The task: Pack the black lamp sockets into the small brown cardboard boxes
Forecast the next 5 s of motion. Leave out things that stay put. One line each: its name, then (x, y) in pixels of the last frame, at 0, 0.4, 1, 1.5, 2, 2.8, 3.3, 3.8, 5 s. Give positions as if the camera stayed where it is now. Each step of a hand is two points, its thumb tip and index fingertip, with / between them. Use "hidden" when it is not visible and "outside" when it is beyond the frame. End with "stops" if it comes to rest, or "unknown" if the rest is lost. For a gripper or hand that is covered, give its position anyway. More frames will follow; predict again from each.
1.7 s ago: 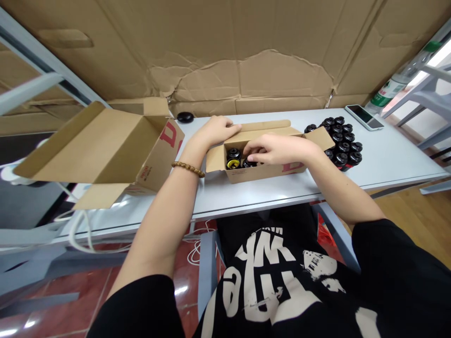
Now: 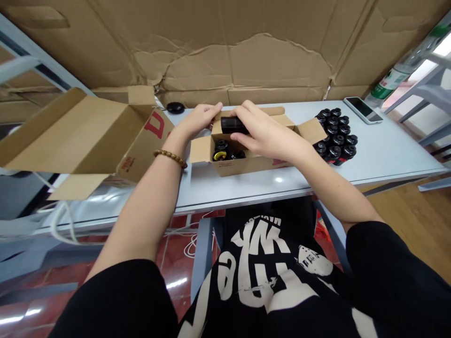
black lamp socket: (236, 125) (241, 128) (248, 132) (246, 130) (244, 132) (247, 130) (246, 143) (242, 131) (240, 141)
right hand: (235, 135)/(227, 124) (236, 137)/(229, 126) (239, 144)/(236, 131) (237, 140)/(231, 125) (237, 143)/(230, 125) (242, 141)/(240, 133) (239, 153)/(237, 144) (241, 140)/(229, 126) (246, 146)/(233, 139)

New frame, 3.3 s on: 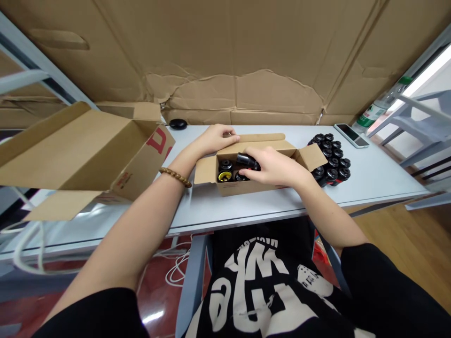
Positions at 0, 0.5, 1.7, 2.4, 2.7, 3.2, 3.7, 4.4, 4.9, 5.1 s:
black lamp socket: (248, 162) (246, 151) (243, 160) stops
black lamp socket: hidden hidden hidden hidden hidden hidden hidden (319, 142) (320, 142) (305, 158)
right hand: (241, 171)/(239, 163) (244, 159)/(233, 146) (248, 165)/(235, 158) (250, 165)/(240, 165) (254, 168)/(250, 165) (311, 144)/(305, 137) (306, 143)/(300, 144) (317, 144)/(310, 140) (318, 165)/(306, 127) (312, 180)/(286, 133)

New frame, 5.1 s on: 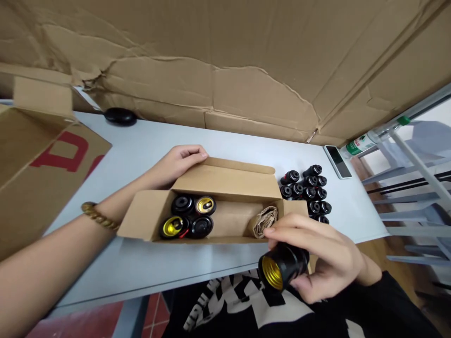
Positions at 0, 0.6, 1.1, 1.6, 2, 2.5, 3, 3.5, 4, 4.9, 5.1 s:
black lamp socket: (283, 265) (248, 235) (248, 227) (248, 215) (251, 207) (253, 208) (246, 218) (246, 213) (250, 209) (246, 204) (243, 208)
small brown cardboard box: (221, 210) (235, 215) (236, 213) (236, 213) (237, 215) (237, 213) (237, 211) (237, 211) (239, 207) stops
left hand: (212, 156)/(200, 165) (210, 159)/(198, 165) (212, 158)/(201, 166) (212, 160)/(202, 166) (212, 160)/(202, 167) (215, 163)/(204, 168) (214, 165)/(206, 170) (215, 168)/(207, 174) stops
right hand: (286, 280)/(262, 234) (225, 257)/(216, 211) (222, 250)/(209, 209) (223, 231)/(218, 195) (228, 223)/(222, 185) (231, 226)/(224, 187) (231, 236)/(211, 208) (230, 234)/(216, 195) (230, 229)/(218, 200) (234, 224)/(221, 198) (234, 227)/(221, 205)

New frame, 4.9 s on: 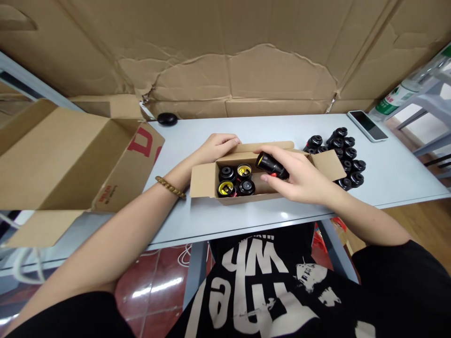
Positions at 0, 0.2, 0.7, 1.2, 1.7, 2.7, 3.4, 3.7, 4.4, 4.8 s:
black lamp socket: (272, 166) (270, 173) (270, 167) (273, 158) (266, 179) (260, 177) stops
small brown cardboard box: (264, 175) (264, 174) (266, 174) (267, 175) (267, 175) (267, 176) (265, 176) (265, 175) (263, 172) (260, 166)
left hand: (240, 141)/(236, 152) (241, 141)/(235, 153) (241, 142)/(236, 153) (242, 142)/(236, 153) (241, 142)/(236, 152) (241, 143)/(236, 153) (243, 144)/(235, 155) (243, 143)/(238, 153) (238, 131)/(232, 137) (229, 117)/(221, 124)
right hand: (264, 175)/(249, 155) (264, 181)/(251, 165) (260, 176)/(248, 153) (263, 174)/(261, 145) (262, 192)/(262, 175) unknown

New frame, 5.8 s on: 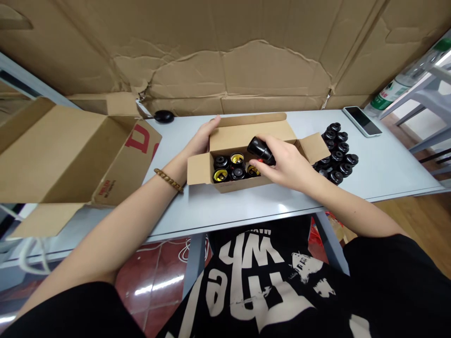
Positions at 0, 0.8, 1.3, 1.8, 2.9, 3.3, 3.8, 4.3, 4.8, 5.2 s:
black lamp socket: (261, 150) (262, 158) (269, 148) (277, 144) (273, 146) (275, 146) (272, 145) (271, 146) (266, 154) (261, 158)
left hand: (227, 111)/(234, 129) (232, 125)/(223, 133) (230, 121)/(222, 131) (231, 124)/(222, 135) (231, 125)/(224, 134) (232, 125)/(221, 135) (232, 126)/(221, 135) (232, 125)/(222, 136) stops
right hand: (253, 160)/(249, 143) (258, 166)/(248, 151) (254, 159)/(252, 141) (272, 152)/(262, 136) (261, 156)/(255, 136) (267, 153)/(257, 135) (258, 156)/(255, 134) (263, 154)/(262, 143) (259, 157)/(254, 151) (262, 162)/(252, 157)

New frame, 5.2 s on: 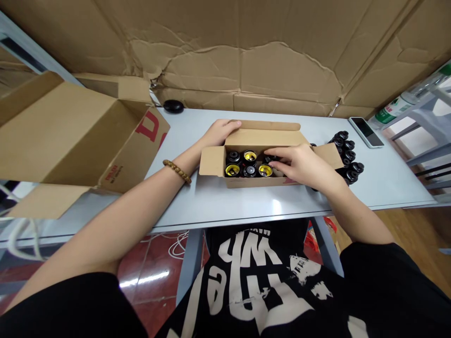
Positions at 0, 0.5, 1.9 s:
black lamp socket: (268, 159) (261, 158) (259, 159)
right hand: (271, 163)/(261, 157) (274, 160)/(257, 152) (313, 147)/(302, 148)

